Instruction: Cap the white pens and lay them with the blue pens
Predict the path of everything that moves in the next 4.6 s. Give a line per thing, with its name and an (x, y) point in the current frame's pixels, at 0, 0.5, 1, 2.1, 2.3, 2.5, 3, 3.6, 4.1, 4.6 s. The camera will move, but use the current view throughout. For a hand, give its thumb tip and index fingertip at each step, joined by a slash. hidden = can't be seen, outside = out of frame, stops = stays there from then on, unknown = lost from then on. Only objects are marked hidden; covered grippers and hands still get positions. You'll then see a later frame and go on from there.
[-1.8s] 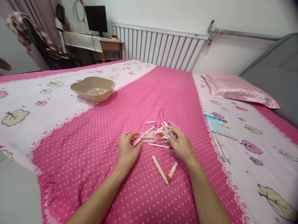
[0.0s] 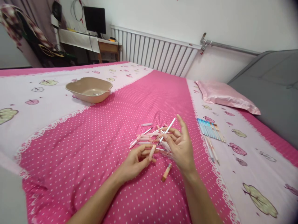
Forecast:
peach pen cap with brown end: (166, 173) (166, 173) (166, 173) (162, 177) (162, 175) (163, 147) (168, 134) (169, 134) (174, 130) (170, 131)
thin white pen refill: (167, 131) (166, 131) (162, 132) (152, 138) (152, 138) (152, 138) (156, 142) stops
left hand: (156, 157)/(157, 147) (155, 158)/(158, 150) (155, 157)/(158, 149) (152, 153)/(154, 143) (152, 152)/(154, 142) (152, 152)/(154, 143) (155, 155)/(157, 148) stops
right hand: (165, 133)/(179, 115) (164, 134)/(175, 116) (160, 138)/(167, 120) (160, 170)/(163, 170) (160, 167)/(159, 166) (161, 145)/(158, 139) (167, 134)/(168, 124) (171, 131)/(171, 127) (172, 129)/(170, 128) (171, 130)/(176, 120)

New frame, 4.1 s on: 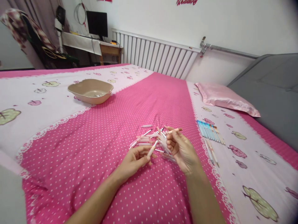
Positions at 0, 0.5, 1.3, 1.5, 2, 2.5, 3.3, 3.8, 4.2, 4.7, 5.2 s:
cream-white pen barrel: (151, 151) (151, 151) (152, 153) (152, 153) (151, 152) (150, 152) (150, 155) (150, 159) stops
peach pen cap with brown end: (174, 131) (170, 132) (163, 135) (161, 135) (159, 136) (157, 137) stops
left hand: (153, 157)/(157, 149) (154, 157)/(156, 149) (154, 158)/(157, 151) (154, 158)/(157, 151) (154, 157)/(158, 150) (153, 156)/(155, 148) (153, 157)/(157, 152) (154, 160)/(156, 155) stops
right hand: (172, 131)/(169, 129) (170, 131)/(175, 121) (163, 136)/(164, 124) (160, 137)/(160, 126) (158, 139)/(158, 127) (156, 141)/(156, 127) (153, 144)/(153, 133) (150, 146)/(152, 136) (156, 142)/(154, 129) (155, 145)/(155, 132) (156, 140)/(154, 131)

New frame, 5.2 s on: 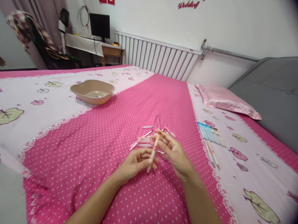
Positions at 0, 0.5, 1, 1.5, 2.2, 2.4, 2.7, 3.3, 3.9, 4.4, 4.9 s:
cream-white pen barrel: (151, 160) (152, 160) (151, 160) (152, 160) (151, 163) (152, 163) (152, 162) (150, 163) (146, 152) stops
peach pen cap with brown end: (157, 139) (158, 141) (157, 139) (157, 141) (156, 142) (156, 142) (156, 141) (152, 141) (146, 131) stops
left hand: (155, 161)/(157, 156) (155, 162)/(157, 157) (155, 160)/(159, 156) (155, 162)/(158, 158) (153, 162)/(159, 159) (154, 162)/(159, 160) (154, 162)/(157, 159) (155, 166)/(152, 160) (148, 150)/(149, 145) stops
right hand: (158, 141)/(155, 132) (155, 146)/(156, 135) (157, 144)/(152, 133) (153, 149)/(152, 138) (154, 149)/(149, 139) (154, 150)/(151, 139) (153, 150)/(150, 139) (149, 151)/(148, 140) (172, 142)/(170, 134) (170, 148)/(163, 148) (161, 143)/(155, 138)

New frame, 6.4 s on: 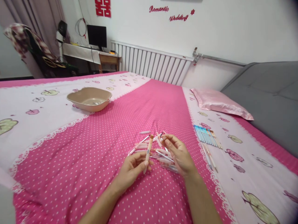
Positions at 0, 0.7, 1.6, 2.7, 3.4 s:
cream-white pen barrel: (147, 161) (153, 161) (151, 161) (138, 151) (217, 162)
peach pen cap with brown end: (150, 143) (160, 150) (156, 144) (134, 132) (216, 148)
left hand: (150, 162)/(153, 157) (154, 168)/(159, 167) (153, 166)/(157, 161) (144, 153)/(140, 147) (150, 164)/(145, 167)
right hand: (165, 140)/(163, 138) (167, 143)/(165, 138) (163, 147)/(162, 138) (138, 161)/(139, 161) (221, 168)/(218, 166)

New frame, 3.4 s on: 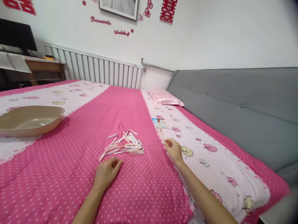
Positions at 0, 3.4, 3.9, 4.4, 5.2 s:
cream-white pen barrel: (163, 139) (169, 126) stops
peach pen cap with brown end: (161, 131) (165, 121) stops
right hand: (165, 141)/(164, 141) (172, 128)/(174, 129) (172, 129)/(174, 129) (171, 128)/(172, 129) (168, 134)/(172, 132)

